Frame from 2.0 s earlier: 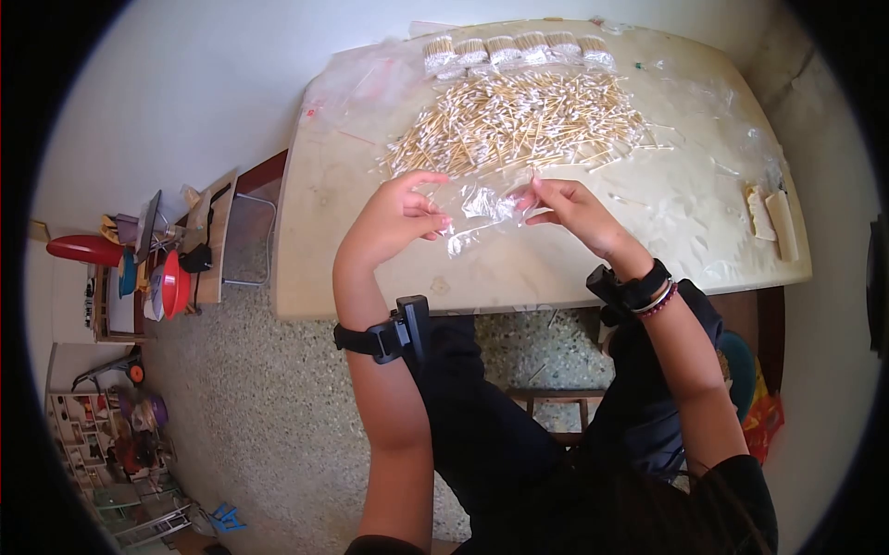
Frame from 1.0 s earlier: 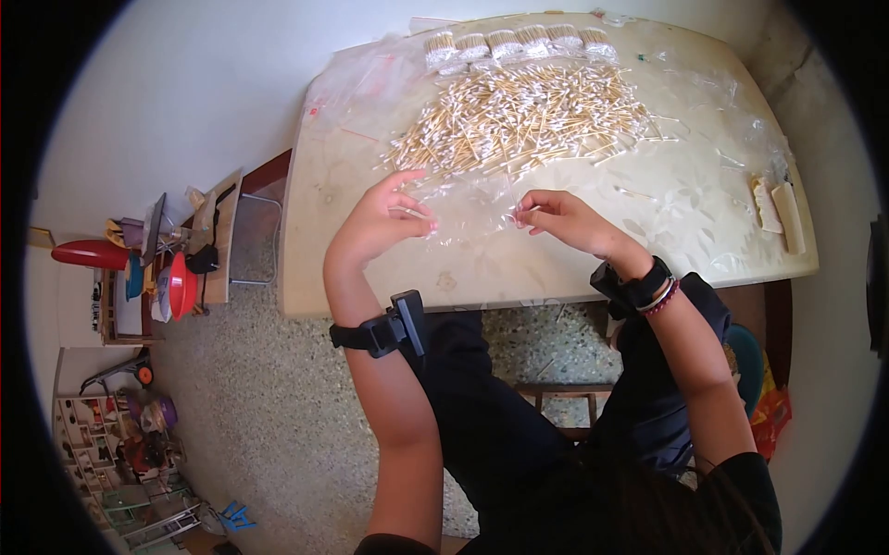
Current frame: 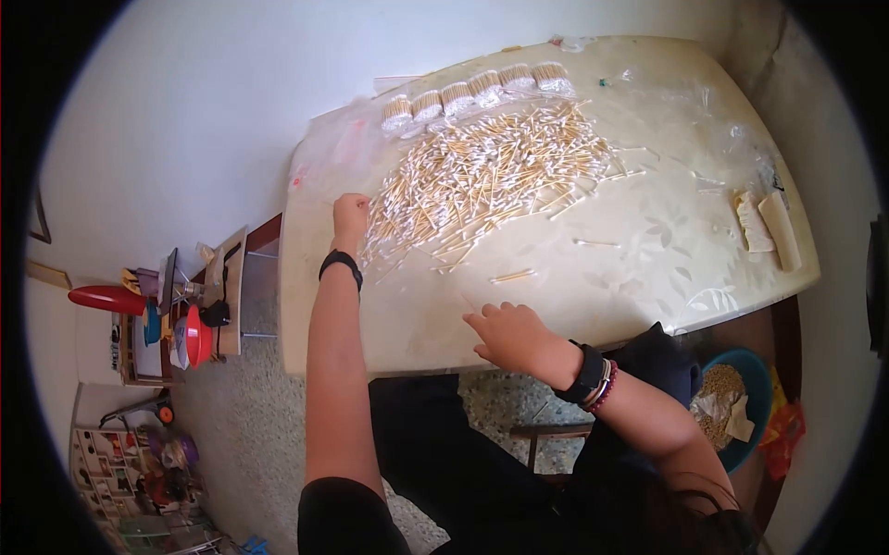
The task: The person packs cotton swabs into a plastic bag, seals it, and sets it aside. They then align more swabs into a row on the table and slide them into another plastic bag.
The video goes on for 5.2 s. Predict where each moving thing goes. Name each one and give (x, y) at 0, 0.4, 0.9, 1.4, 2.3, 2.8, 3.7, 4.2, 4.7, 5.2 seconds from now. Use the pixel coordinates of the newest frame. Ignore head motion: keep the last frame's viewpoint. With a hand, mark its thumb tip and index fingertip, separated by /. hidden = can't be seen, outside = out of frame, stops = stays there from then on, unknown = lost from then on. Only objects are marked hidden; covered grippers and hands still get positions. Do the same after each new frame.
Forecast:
bunch of wooden cotton swabs: hidden hidden hidden hidden (393, 204) (359, 166) (514, 268) (530, 266) (548, 279) (555, 293)
small teal pushpin: hidden hidden (360, 187) (355, 184) (312, 235) stops
left hand: (366, 201)/(366, 201) (365, 200)/(366, 197) (356, 191)/(353, 193) (356, 189)/(350, 192) (404, 204)/(386, 192) (359, 169)/(357, 175) (511, 239)/(526, 244) (546, 266)/(541, 269) (564, 285)/(546, 286) (543, 308)/(534, 265)
right hand: (481, 349)/(479, 328) (485, 340)/(486, 325) (486, 340)/(484, 316) (494, 336)/(490, 326) (495, 338)/(497, 319) (504, 326)/(502, 320) (501, 235)/(493, 239) (534, 232)/(523, 257) (616, 187)/(623, 214) (630, 224)/(640, 226)

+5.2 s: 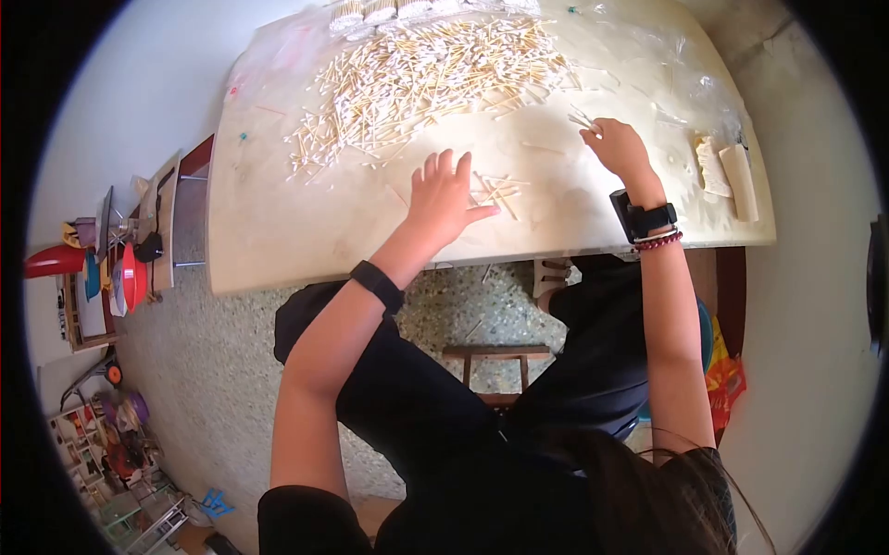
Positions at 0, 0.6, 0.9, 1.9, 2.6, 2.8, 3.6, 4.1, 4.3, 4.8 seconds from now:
bunch of wooden cotton swabs: (496, 191) (484, 195) (488, 196) (485, 194) (485, 193) (484, 197) (477, 193) (478, 188) (481, 191) (483, 197)
left hand: (483, 206)/(475, 160) (466, 195)/(473, 179) (474, 192)/(478, 187) (478, 216)/(476, 205) (479, 216)/(478, 196) (486, 229)/(470, 187) (494, 231)/(465, 178) (495, 217)/(457, 162) (495, 223)/(463, 171) (495, 230)/(468, 181)
right hand: (582, 134)/(593, 139) (512, 195)/(507, 161) (511, 198)/(499, 190) (513, 203)/(501, 200) (506, 196)/(496, 195) (493, 205)/(479, 199) (483, 226)/(480, 170) (481, 209)/(478, 159) (489, 209)/(486, 169) (497, 226)/(493, 187)

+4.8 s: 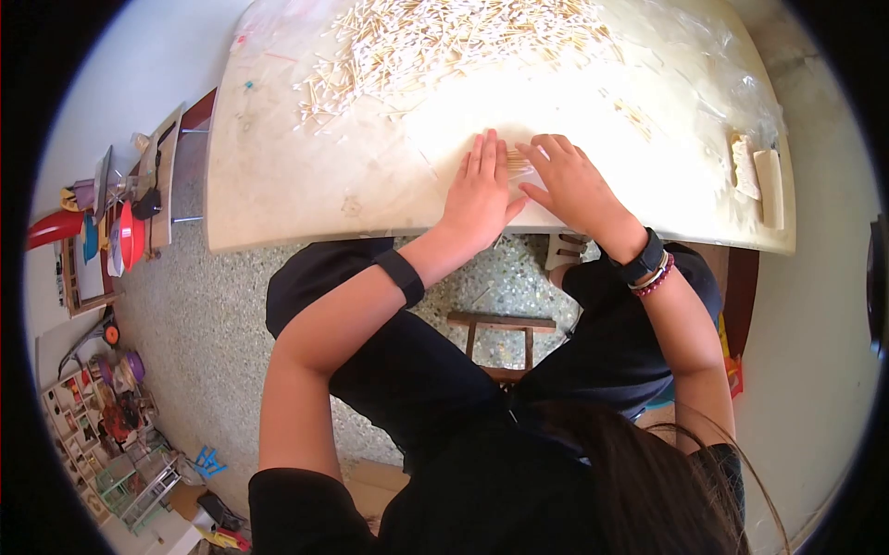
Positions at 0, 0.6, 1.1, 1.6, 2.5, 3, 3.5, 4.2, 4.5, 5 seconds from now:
left hand: (523, 198)/(498, 143) (514, 177)/(484, 124) (510, 177)/(504, 139) (505, 180)/(506, 143) (513, 165)/(538, 137) unknown
right hand: (527, 194)/(526, 152) (521, 199)/(550, 132) (522, 199)/(546, 133) unknown

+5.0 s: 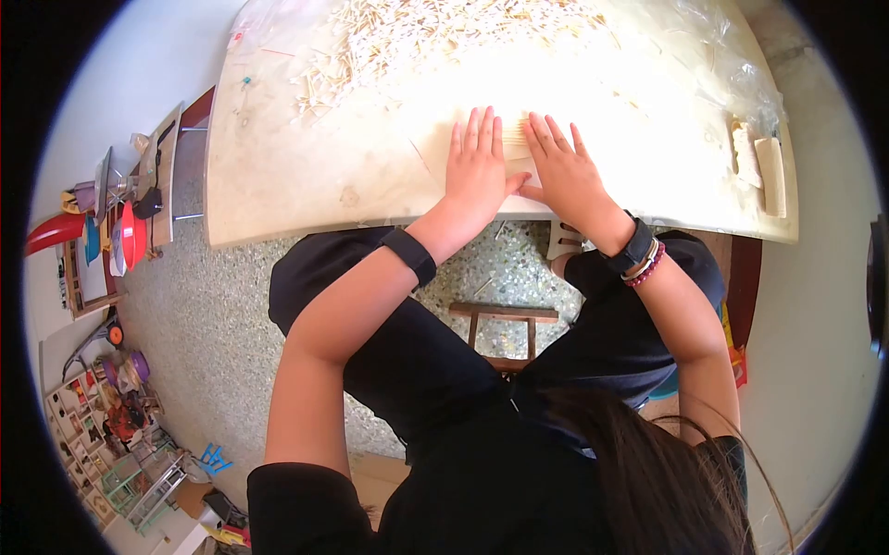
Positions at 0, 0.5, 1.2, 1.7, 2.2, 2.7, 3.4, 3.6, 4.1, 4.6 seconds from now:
single wooden cotton swab: hidden hidden hidden hidden hidden (571, 108) (512, 144) (510, 142) hidden hidden
left hand: (526, 173)/(496, 118) (507, 171)/(479, 117) (520, 181)/(473, 124) (525, 199)/(488, 142) (526, 189)/(498, 137) (523, 193)/(502, 142) (504, 195)/(494, 134) (504, 196)/(497, 139) (506, 176)/(490, 122) (495, 171)/(467, 121)
right hand: (521, 183)/(530, 124) (541, 158)/(555, 98) (527, 185)/(546, 119) (528, 187)/(515, 136) (531, 185)/(515, 141) (584, 117)/(582, 107) (522, 150)/(520, 143) (519, 149)/(517, 142) (533, 144)/(527, 112) (535, 164)/(541, 109)

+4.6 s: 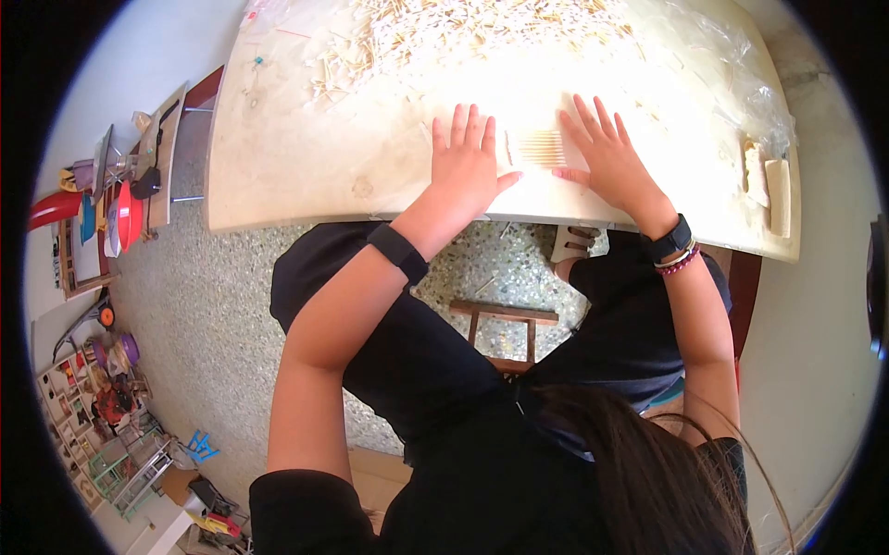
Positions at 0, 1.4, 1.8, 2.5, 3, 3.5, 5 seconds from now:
bunch of wooden cotton swabs: (535, 147) (543, 152) (548, 151) (548, 151) (548, 152) (549, 156) (560, 150)
left hand: (516, 172)/(491, 119) (537, 170)/(542, 143) (536, 169)/(541, 148) (541, 164)/(542, 157) (542, 167)/(544, 159) (534, 167)/(551, 157) (553, 161)/(555, 150)
right hand: (557, 168)/(567, 113) (562, 164)/(550, 134) (563, 163)/(552, 142) (563, 159)/(560, 149) (565, 161)/(562, 149) (564, 164)/(560, 151) (554, 132)/(567, 150)

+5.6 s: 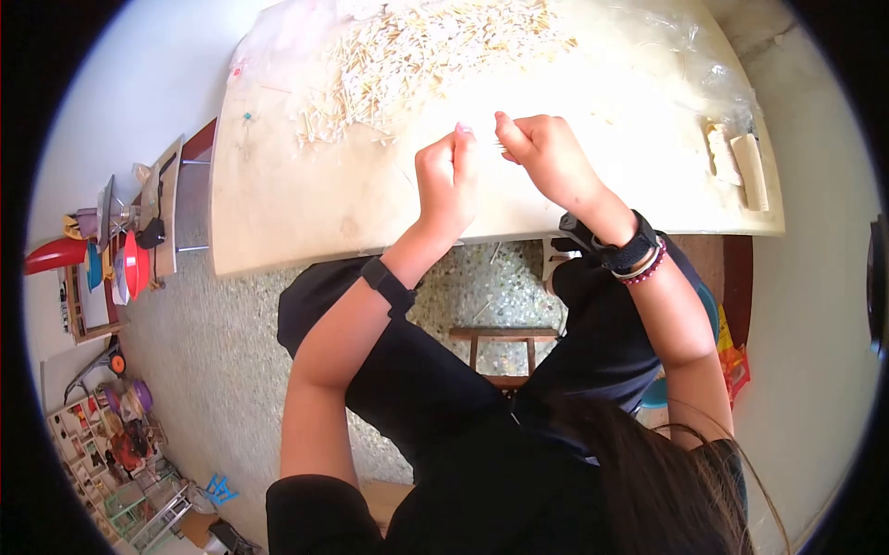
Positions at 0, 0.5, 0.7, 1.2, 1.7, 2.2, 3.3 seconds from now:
bunch of wooden cotton swabs: (511, 143) (502, 122) (507, 119) hidden (667, 54) (585, 99) (524, 162)
left hand: (465, 127)/(465, 165) (469, 181)/(458, 172) (308, 363)/(303, 333) (281, 416)/(283, 396) (303, 390)/(311, 372) (353, 324)/(356, 312) (505, 176)/(498, 179)
right hand: (494, 117)/(514, 157) (504, 110)/(521, 131) (510, 108)/(523, 137) unknown

